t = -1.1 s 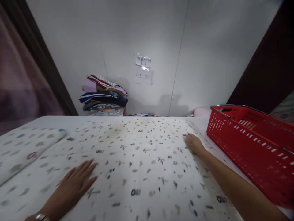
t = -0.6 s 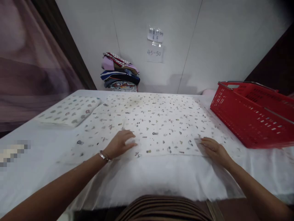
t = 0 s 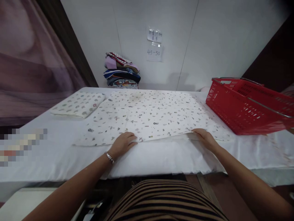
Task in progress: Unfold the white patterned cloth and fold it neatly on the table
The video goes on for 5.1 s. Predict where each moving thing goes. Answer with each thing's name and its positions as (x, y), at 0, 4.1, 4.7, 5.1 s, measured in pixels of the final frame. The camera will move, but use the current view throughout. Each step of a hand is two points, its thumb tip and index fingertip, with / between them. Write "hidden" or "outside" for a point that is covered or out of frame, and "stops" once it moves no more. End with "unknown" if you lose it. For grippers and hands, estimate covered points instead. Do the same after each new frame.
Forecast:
right hand: (196, 133)/(191, 132) (220, 137)/(217, 130) (177, 132)/(173, 133) (177, 138)/(174, 139)

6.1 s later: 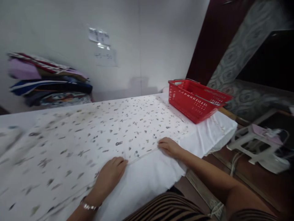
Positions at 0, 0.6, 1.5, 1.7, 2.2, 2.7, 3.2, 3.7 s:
white cloth with small printed motifs: (105, 129) (108, 123) (107, 126) (107, 125) (109, 124) (110, 121) stops
left hand: (125, 165)/(127, 164) (128, 165)/(128, 160) (153, 147)/(152, 151) (153, 150)/(152, 153) (152, 150)/(154, 150) (153, 150)/(154, 149) (151, 151)/(154, 149) (150, 150)/(153, 150)
right hand: (162, 147)/(157, 147) (180, 135)/(176, 134) (180, 135)/(176, 135) (181, 137)/(177, 138) (183, 137)/(178, 137) (191, 126)/(192, 128) (193, 127)/(193, 127) (193, 130)/(195, 130)

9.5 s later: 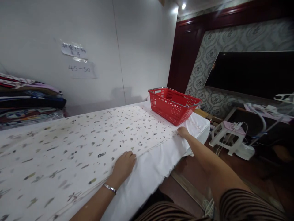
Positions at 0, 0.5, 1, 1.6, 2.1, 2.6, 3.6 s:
white cloth with small printed motifs: (83, 138) (83, 138) (86, 136) (85, 137) (85, 137) (87, 139) (89, 138)
left hand: (134, 159)/(135, 160) (134, 157)/(135, 160) (135, 156)/(135, 161) (136, 158)/(137, 159) (132, 158)/(140, 152) (137, 169)/(147, 165) (149, 159)/(151, 159)
right hand: (176, 129)/(177, 132) (173, 132)/(174, 132) (177, 132)/(177, 132) (176, 132)/(176, 132) (178, 129)/(176, 128) (178, 130)/(177, 130) (172, 140)/(169, 141)

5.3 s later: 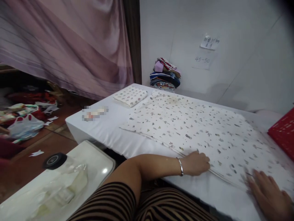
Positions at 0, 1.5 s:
left hand: (203, 167)/(203, 167) (189, 155)/(188, 156)
right hand: (247, 180)/(246, 167) (211, 167)/(206, 163)

